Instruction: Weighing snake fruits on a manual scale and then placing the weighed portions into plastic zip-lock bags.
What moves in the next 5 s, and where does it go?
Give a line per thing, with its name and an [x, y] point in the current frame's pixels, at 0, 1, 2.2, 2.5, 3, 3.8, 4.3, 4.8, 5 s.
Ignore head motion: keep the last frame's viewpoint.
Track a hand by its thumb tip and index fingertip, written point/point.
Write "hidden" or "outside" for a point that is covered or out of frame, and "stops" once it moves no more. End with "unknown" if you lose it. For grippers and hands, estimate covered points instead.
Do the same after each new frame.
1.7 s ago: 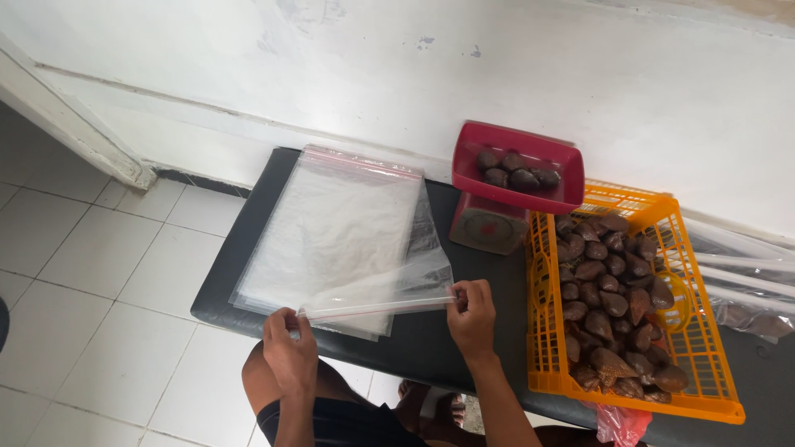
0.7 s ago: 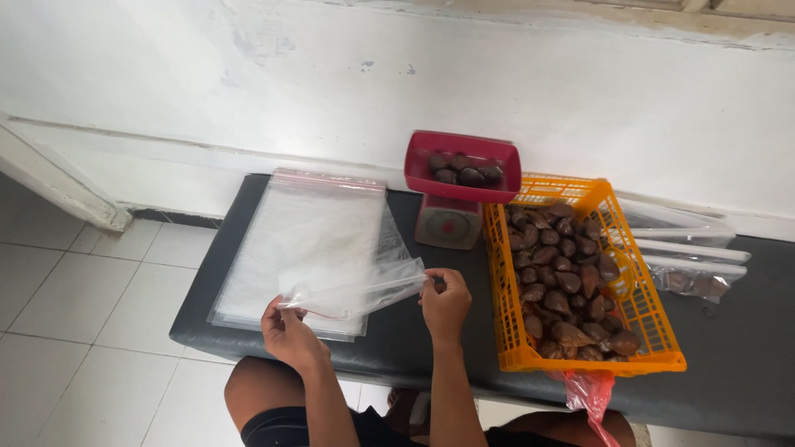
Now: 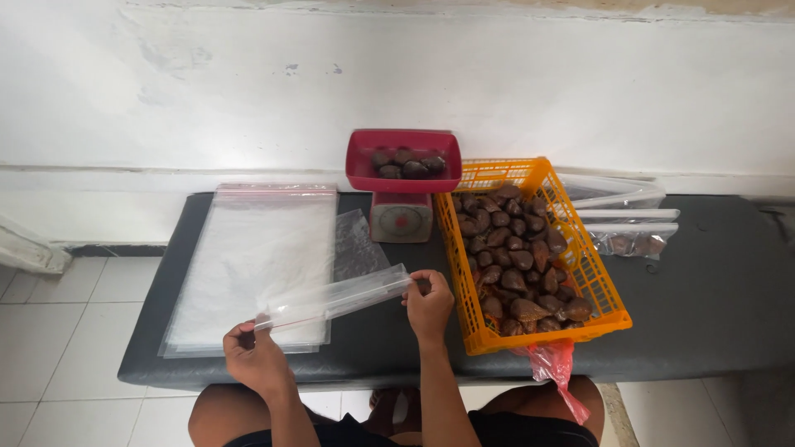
clear plastic zip-lock bag: [333, 283] [324, 285] [332, 294] [330, 303] [313, 294] [312, 315] [286, 290] [316, 299] [315, 295]
left hand: [261, 315]/[255, 330] [251, 327]/[240, 335] [273, 326]/[281, 333] [254, 349]/[251, 339] [225, 334]/[226, 316] [229, 341]/[216, 322] [178, 359]/[144, 313] [256, 377]/[252, 377] [257, 371]/[250, 370]
right hand: [412, 282]/[410, 281] [405, 281]/[407, 280] [404, 284]/[399, 271] [413, 288]/[409, 271] [402, 276]/[394, 263] [396, 272]/[391, 259] [395, 268]/[389, 264] [386, 315]/[387, 315] [390, 317]/[387, 310]

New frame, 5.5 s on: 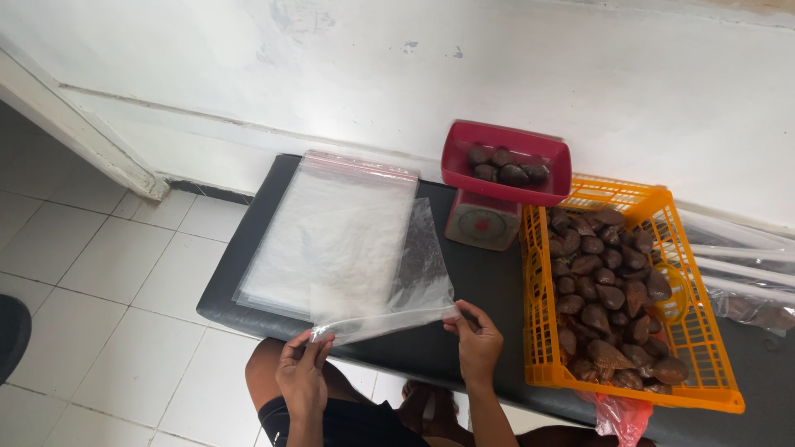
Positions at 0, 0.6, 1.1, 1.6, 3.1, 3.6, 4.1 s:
clear plastic zip-lock bag: [383, 283] [383, 292] [378, 290] [361, 287] [384, 305] [377, 287] [379, 282]
left hand: [316, 338]/[310, 333] [317, 346]/[316, 358] [305, 339]/[304, 331] [284, 331]/[287, 326] [308, 339]/[299, 336] [304, 331]/[298, 322] [308, 326]/[301, 315]
right hand: [456, 312]/[457, 303] [462, 319]/[465, 313] [444, 328]/[448, 309] [431, 329]/[429, 318] [462, 315]/[468, 311] [454, 307]/[455, 301] [464, 308]/[456, 296]

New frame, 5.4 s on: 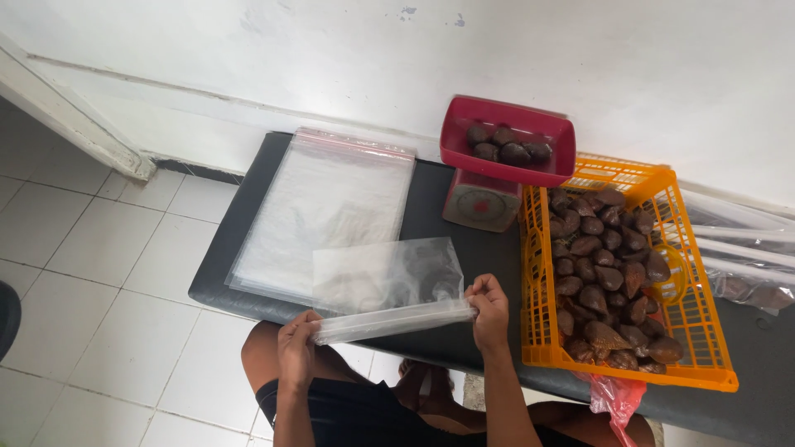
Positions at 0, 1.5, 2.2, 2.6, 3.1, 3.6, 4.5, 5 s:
clear plastic zip-lock bag: [390, 292] [386, 275] [391, 266] [392, 264] [403, 276] [391, 294] [394, 298] [394, 286]
left hand: [316, 324]/[314, 340] [314, 309]/[306, 319] [326, 308]/[325, 304] [336, 310]/[342, 305] [342, 327]/[344, 334] [324, 313]/[324, 304] [323, 321]/[321, 320] [313, 307]/[307, 307]
right hand: [470, 299]/[477, 294] [463, 286]/[464, 291] [467, 286]/[470, 273] [475, 287]/[476, 278] [486, 284]/[493, 280] [466, 285]/[459, 279] [465, 310]/[466, 302] [481, 301]/[471, 289]

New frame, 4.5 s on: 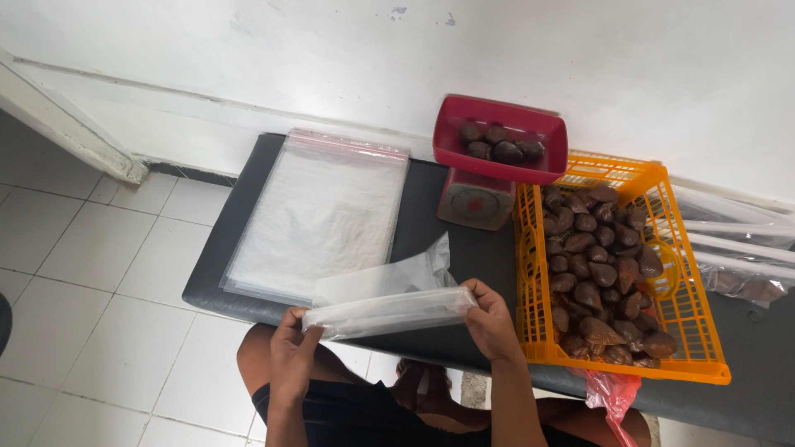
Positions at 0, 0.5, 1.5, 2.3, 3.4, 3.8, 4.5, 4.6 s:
clear plastic zip-lock bag: [389, 298] [389, 287] [400, 272] [383, 290] [406, 283] [392, 289] [409, 284] [413, 291]
left hand: [319, 323]/[316, 322] [308, 309]/[302, 310] [339, 314]/[345, 307] [310, 314]/[313, 303] [325, 314]/[319, 308] [315, 311]/[308, 301] [340, 319]/[337, 313] [345, 321]/[343, 320]
right hand: [460, 309]/[461, 301] [476, 299]/[466, 288] [474, 289]/[473, 279] [454, 312]/[450, 289] [470, 288]/[486, 284] [458, 302]/[453, 277] [485, 290]/[487, 281] [485, 294]/[489, 281]

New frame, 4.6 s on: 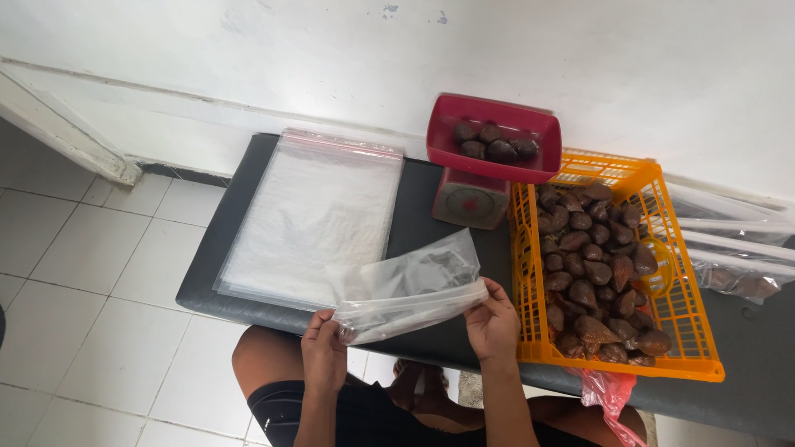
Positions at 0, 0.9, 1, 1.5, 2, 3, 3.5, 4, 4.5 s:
clear plastic zip-lock bag: [407, 292] [395, 305] [396, 294] [402, 294] [395, 286] [405, 295] [411, 323] [410, 310] [404, 306]
left hand: [339, 322]/[337, 322] [318, 316]/[320, 306] [316, 318]/[316, 304] [315, 313]/[312, 305] [314, 317]/[302, 297] [336, 322]/[332, 312] [333, 331]/[344, 332] [348, 325]/[337, 315] [334, 318]/[329, 295]
right hand: [480, 294]/[484, 281] [462, 307]/[463, 293] [479, 302]/[471, 274] [483, 285]/[485, 306] [475, 297]/[481, 282] [488, 291]/[483, 284] [495, 303]/[503, 317] [477, 305]/[478, 288] [477, 313]/[475, 294]

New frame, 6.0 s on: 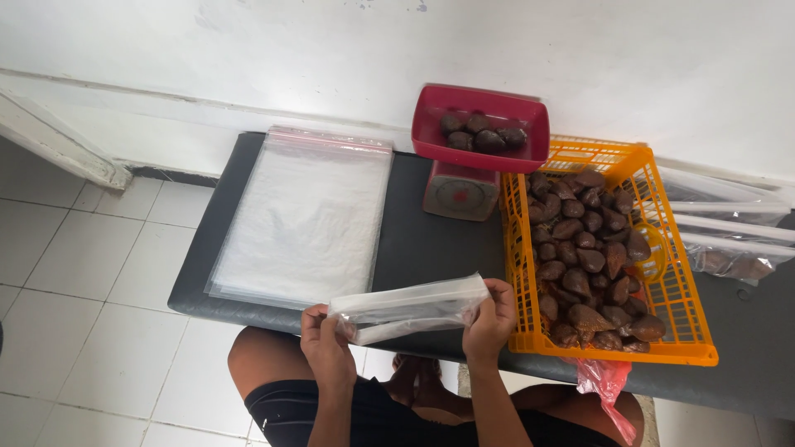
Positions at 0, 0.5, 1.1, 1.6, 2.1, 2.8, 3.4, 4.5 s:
clear plastic zip-lock bag: [407, 308] [406, 318] [399, 304] [416, 303] [430, 298] [430, 288] [434, 285] [435, 282]
left hand: [336, 316]/[330, 311] [326, 319]/[326, 320] [329, 314]/[329, 299] [349, 304]/[345, 302] [381, 291]/[377, 281] [403, 302]/[410, 275] [408, 296]/[413, 270] [406, 308]/[406, 300]
right hand: [484, 300]/[481, 289] [484, 299]/[484, 305] [478, 301]/[466, 287] [484, 280]/[491, 288] [470, 298]/[486, 268] [454, 298]/[452, 271] [461, 304]/[456, 270] [480, 305]/[469, 308]

